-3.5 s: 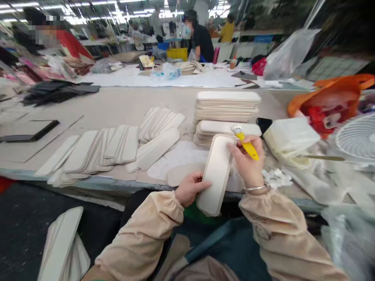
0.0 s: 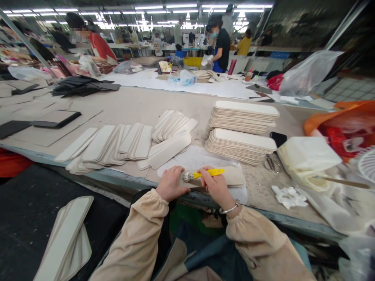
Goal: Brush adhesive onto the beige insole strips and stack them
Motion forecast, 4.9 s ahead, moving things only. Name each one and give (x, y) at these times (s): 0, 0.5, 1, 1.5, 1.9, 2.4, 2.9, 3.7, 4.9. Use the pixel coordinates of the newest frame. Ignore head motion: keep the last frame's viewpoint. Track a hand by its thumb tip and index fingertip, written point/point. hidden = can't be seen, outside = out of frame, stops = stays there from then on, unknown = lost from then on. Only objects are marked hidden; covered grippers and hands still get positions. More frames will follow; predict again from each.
yellow-handled glue brush: (203, 174) (244, 170) (232, 176) (225, 177) (256, 174) (214, 188) (209, 177) (226, 173) (244, 184)
right hand: (201, 169)/(198, 176) (241, 165)/(236, 171) (227, 170)/(221, 174) (221, 172)/(219, 179) (252, 169)/(249, 172) (212, 188)/(212, 190) (206, 171)/(203, 176) (223, 169)/(221, 176) (239, 179)/(235, 180)

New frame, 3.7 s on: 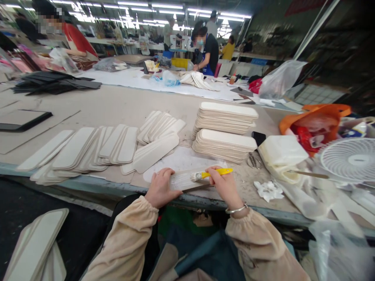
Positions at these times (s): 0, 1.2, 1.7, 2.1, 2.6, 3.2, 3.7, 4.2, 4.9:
yellow-handled glue brush: (212, 173) (229, 182) (225, 187) (234, 178) (242, 174) (254, 174) (245, 169) (241, 169) (237, 169)
white insole strip: (156, 151) (156, 151) (156, 151) (156, 151) (159, 148) (162, 145) (199, 173) (203, 176) (201, 177)
left hand: (180, 191)/(176, 174) (179, 189)/(174, 173) (179, 189)/(174, 173) (182, 189)/(174, 167) (155, 161)/(151, 157) (148, 152)/(149, 154) (182, 171)/(181, 176) (167, 163)/(170, 169) (167, 187)/(177, 182)
right hand: (209, 169)/(208, 176) (224, 178)/(221, 179) (220, 181)/(218, 186) (229, 173)/(224, 174) (240, 170)/(233, 170) (249, 170)/(242, 167) (234, 172)/(240, 168) (228, 167)/(237, 166) (225, 169)/(233, 167)

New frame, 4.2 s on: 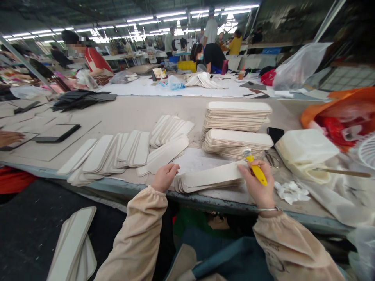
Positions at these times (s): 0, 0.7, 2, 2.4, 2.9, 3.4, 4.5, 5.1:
yellow-handled glue brush: (255, 168) (250, 169) (218, 182) (252, 175) (252, 174) (253, 175) (255, 145) (240, 147)
white insole strip: (214, 176) (213, 177) (208, 178) (211, 178) (211, 178) (211, 178) (224, 181) (220, 180)
beige insole strip: (211, 183) (211, 183) (211, 183) (211, 183) (214, 180) (215, 180) (231, 181) (222, 178)
left hand: (178, 164)/(181, 170) (179, 188)/(188, 182) (188, 181)/(187, 173) (188, 181)/(187, 174) (188, 180)/(188, 174) (187, 179)/(188, 174) (228, 167)/(225, 156) (224, 167)/(224, 160)
right hand: (241, 167)/(250, 165) (237, 168)/(246, 166) (213, 189)/(213, 189) (240, 176)/(245, 173) (239, 176)/(246, 173) (241, 177)/(248, 173) (237, 150)/(249, 146) (223, 151)/(235, 146)

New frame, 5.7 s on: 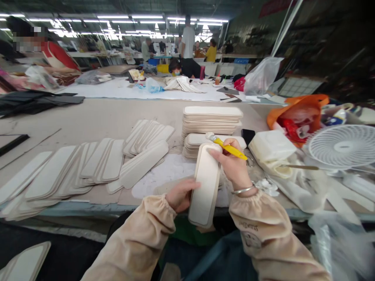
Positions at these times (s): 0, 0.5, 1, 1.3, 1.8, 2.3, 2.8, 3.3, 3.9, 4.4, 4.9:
yellow-handled glue brush: (227, 147) (240, 145) (239, 146) (242, 146) (243, 148) (261, 146) (262, 146) (262, 146) (267, 146) (267, 139) (257, 137)
white insole strip: (206, 184) (214, 184) (214, 188) (215, 187) (215, 189) (226, 177) (225, 177) (225, 181) (224, 182) (220, 142) (214, 140)
beige insole strip: (206, 186) (217, 185) (217, 189) (218, 188) (218, 190) (229, 179) (228, 178) (229, 182) (229, 182) (225, 141) (217, 140)
left hand: (204, 184)/(210, 185) (216, 203)/(219, 198) (218, 206)/(220, 198) (219, 207)/(221, 201) (218, 207)/(220, 200) (216, 203)/(222, 206) (217, 207)/(221, 206) (217, 210)/(222, 210) (215, 205)/(218, 206) (199, 138)/(193, 142) (191, 134)/(186, 131)
right hand: (211, 150)/(225, 146) (222, 148)/(236, 145) (223, 149)/(236, 146) (224, 149)/(237, 146) (227, 149)/(239, 147) (242, 145)/(258, 144) (243, 146)/(259, 145) (244, 146)/(258, 145) (250, 145)/(262, 145) (254, 136)/(264, 138) (244, 137)/(252, 135)

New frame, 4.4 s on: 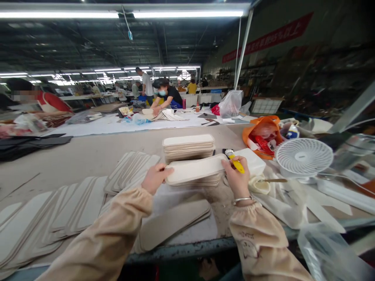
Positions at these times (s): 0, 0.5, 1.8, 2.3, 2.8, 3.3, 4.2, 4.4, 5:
yellow-handled glue brush: (234, 162) (228, 159) (279, 184) (276, 184) (285, 187) (283, 186) (231, 195) (217, 198) (166, 220)
left hand: (175, 169)/(172, 173) (172, 164)/(168, 161) (150, 243)/(150, 218) (150, 243)/(150, 219) (149, 243)/(149, 219) (149, 243)/(149, 218) (153, 250)/(151, 221) stops
right hand: (223, 161)/(233, 161) (218, 161)/(224, 158) (271, 178)/(271, 187) (268, 179)/(269, 194) (282, 181)/(276, 194) (278, 180)/(277, 186) unknown

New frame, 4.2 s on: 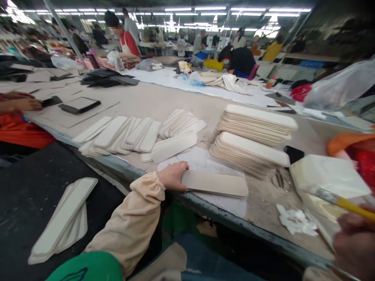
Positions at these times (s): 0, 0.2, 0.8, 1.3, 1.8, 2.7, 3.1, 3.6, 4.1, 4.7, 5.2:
yellow-handled glue brush: (295, 195) (275, 188) (206, 177) (243, 181) (259, 183) (212, 184) (256, 190) (250, 190) (270, 185) (244, 182) (208, 178)

